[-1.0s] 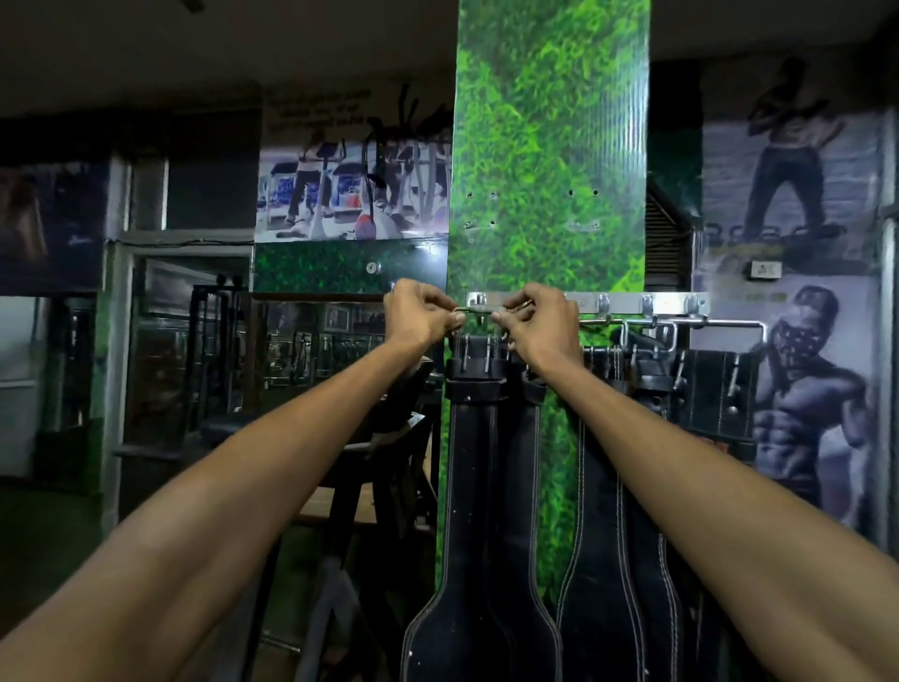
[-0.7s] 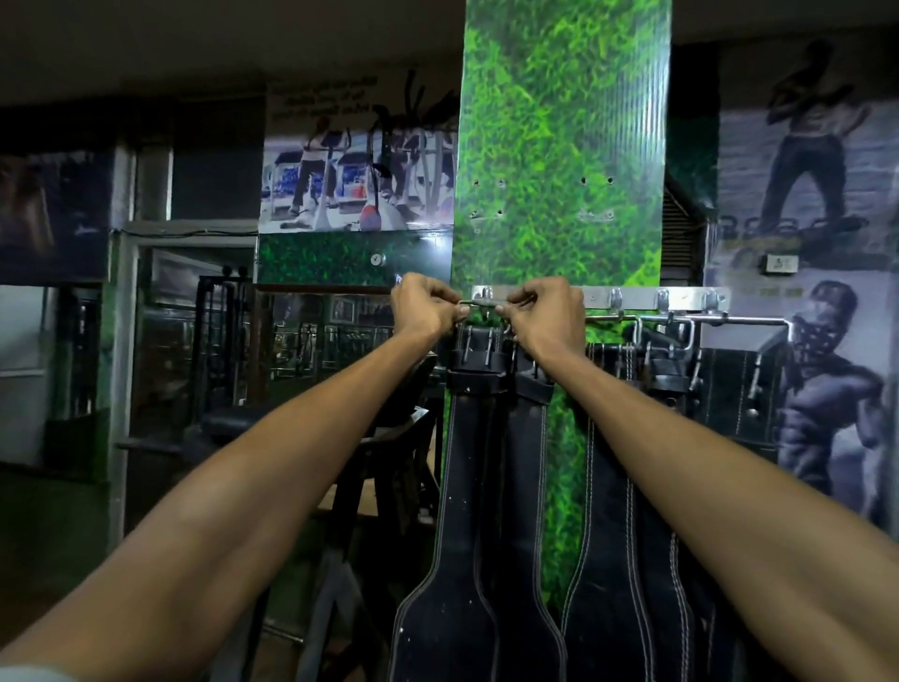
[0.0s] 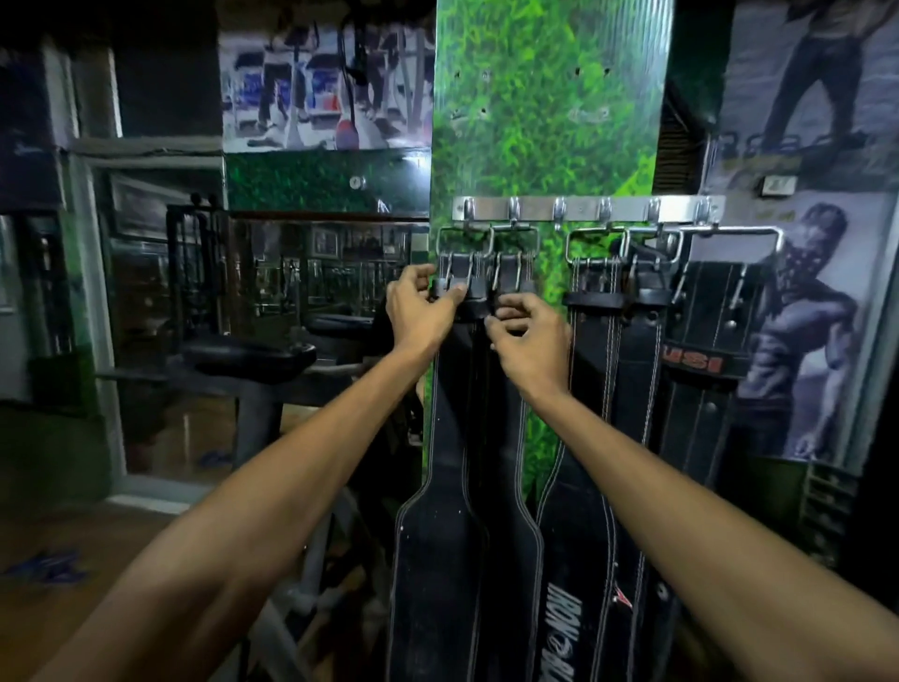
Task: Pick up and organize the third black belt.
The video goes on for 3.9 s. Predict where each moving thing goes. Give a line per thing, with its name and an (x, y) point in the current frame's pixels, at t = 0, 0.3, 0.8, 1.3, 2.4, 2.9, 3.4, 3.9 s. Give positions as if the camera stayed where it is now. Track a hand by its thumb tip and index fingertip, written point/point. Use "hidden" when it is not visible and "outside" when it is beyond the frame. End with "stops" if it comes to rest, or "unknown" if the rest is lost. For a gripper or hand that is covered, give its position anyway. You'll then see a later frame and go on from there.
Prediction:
black leather USI weightlifting belt: (444, 534) (463, 564) (464, 569) (451, 642) outside outside outside outside
left hand: (463, 284)/(437, 274) (466, 347)/(450, 346) (449, 569)/(444, 548) outside/(425, 656) outside outside unknown
right hand: (489, 319)/(498, 304) (458, 393)/(468, 375) (472, 587)/(479, 557) outside/(466, 665) outside outside unknown

